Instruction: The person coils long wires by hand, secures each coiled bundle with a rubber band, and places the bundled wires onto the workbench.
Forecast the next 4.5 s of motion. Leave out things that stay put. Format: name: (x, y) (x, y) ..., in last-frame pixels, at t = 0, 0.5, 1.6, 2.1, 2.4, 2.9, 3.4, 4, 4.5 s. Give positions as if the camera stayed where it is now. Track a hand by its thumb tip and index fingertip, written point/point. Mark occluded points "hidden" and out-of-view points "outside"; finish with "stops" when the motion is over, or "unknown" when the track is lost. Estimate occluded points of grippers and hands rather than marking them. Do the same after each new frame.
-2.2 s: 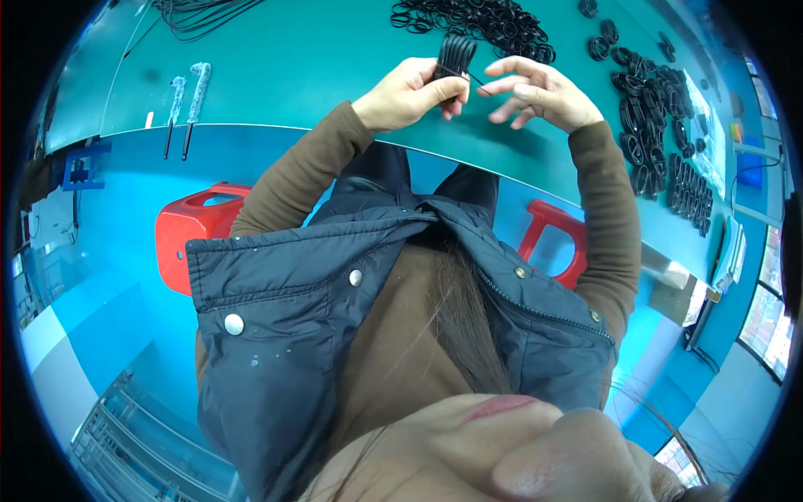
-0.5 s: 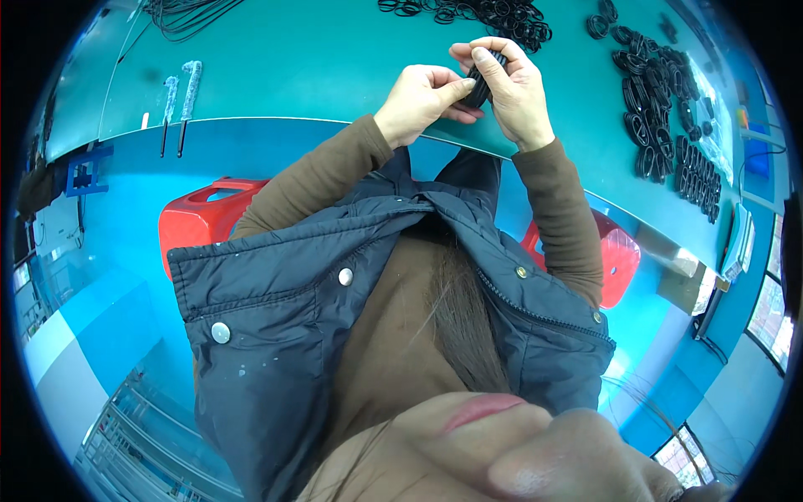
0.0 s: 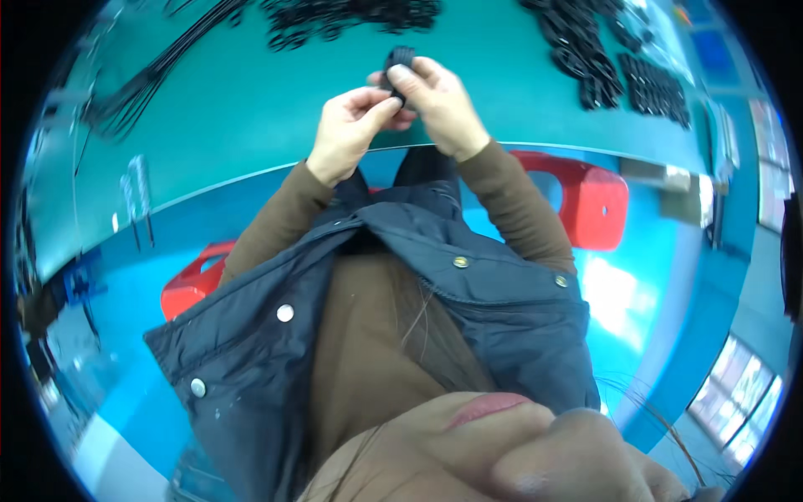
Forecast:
black coiled cable: (399, 73) (638, 110) (632, 136) stops
long black cable: hidden hidden hidden outside outside (392, 38) (361, 85) (362, 136) (335, 113)
left hand: (393, 102)/(403, 99) (436, 96)/(444, 87) (181, 36)/(179, 39) (106, 31)/(105, 37) unknown
right hand: (396, 73)/(389, 64) (625, 102)/(638, 105) outside unknown

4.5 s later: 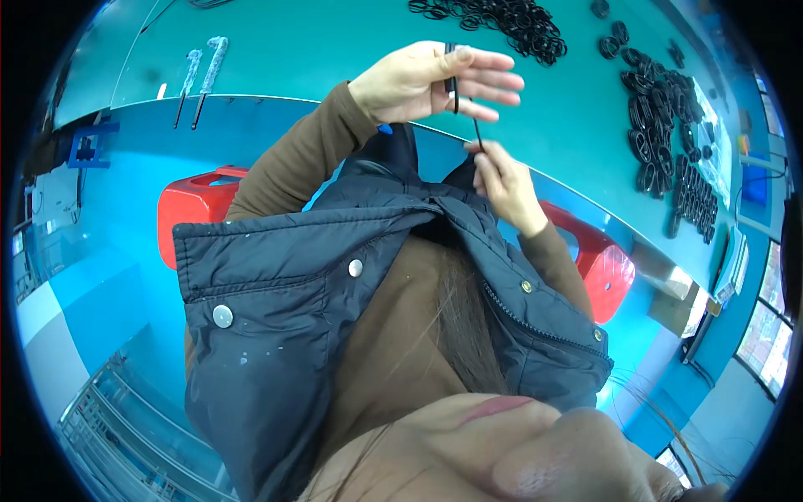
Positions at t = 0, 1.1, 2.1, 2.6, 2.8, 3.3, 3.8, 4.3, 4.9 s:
long black cable: (454, 90) (453, 81) (441, 68) (466, 123) (440, 75) (456, 78) (468, 108) (475, 109) (480, 109)
left hand: (469, 49)/(511, 69) (470, 63)/(493, 50) (443, 27)/(486, 33) (483, 114)/(510, 113) (451, 46)/(493, 50) (473, 67)/(492, 55) (480, 101)/(508, 115) (487, 110)/(519, 104) (493, 106)/(506, 121)
right hand: (479, 158)/(472, 153) (485, 175)/(492, 171) (481, 167)/(474, 150) (510, 84)/(506, 82) (493, 130)/(486, 121) (514, 153)/(513, 144) (521, 84)/(476, 69) (558, 75)/(465, 70) (534, 82)/(524, 45)

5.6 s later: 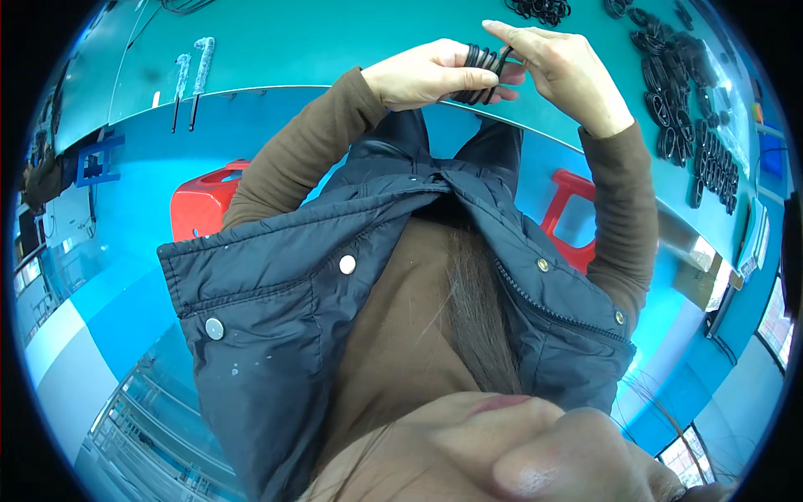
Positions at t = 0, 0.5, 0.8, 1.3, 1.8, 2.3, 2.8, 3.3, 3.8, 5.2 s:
long black cable: (479, 74) (432, 20) (418, 11) (426, 13) (428, 16) (425, 13) (450, 52) (438, 41) (428, 43) (454, 42)
left hand: (495, 71)/(515, 73) outside outside outside outside outside (468, 43)/(495, 35) (452, 21)/(477, 17) (446, 19)/(480, 29) outside/(504, 15)
right hand: (531, 54)/(488, 19) (516, 102)/(496, 76) (504, 102)/(491, 73) (518, 99)/(506, 86) (495, 71)/(490, 56) (484, 79)/(483, 65) (489, 33)/(482, 8) (507, 59)/(510, 55) (539, 81)/(535, 72) (491, 78)/(475, 71)

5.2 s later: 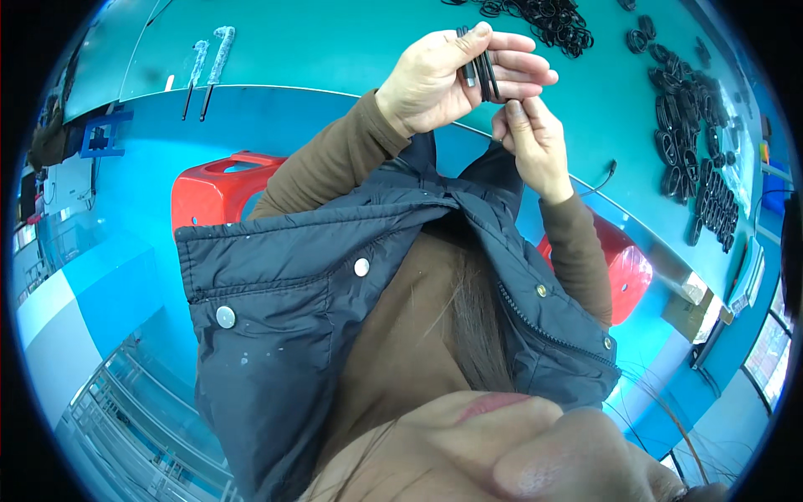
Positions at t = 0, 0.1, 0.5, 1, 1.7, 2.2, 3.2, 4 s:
long black cable: (479, 65) (477, 65) (459, 61) (480, 107) (500, 99) (505, 91) (513, 88) (516, 108)
left hand: (480, 21)/(532, 45) (478, 21)/(528, 43) (478, 57)/(505, 42) (498, 98)/(532, 101) (510, 97)/(536, 87) (512, 107)/(524, 121) (510, 107)/(512, 96) (517, 129)/(515, 144)
right hand: (510, 105)/(495, 95) (507, 112)/(494, 106) (527, 148)/(527, 138) (530, 67)/(525, 65) (544, 89)/(541, 83) (529, 99)/(499, 56) (494, 76)/(496, 67) (500, 92)/(491, 59)

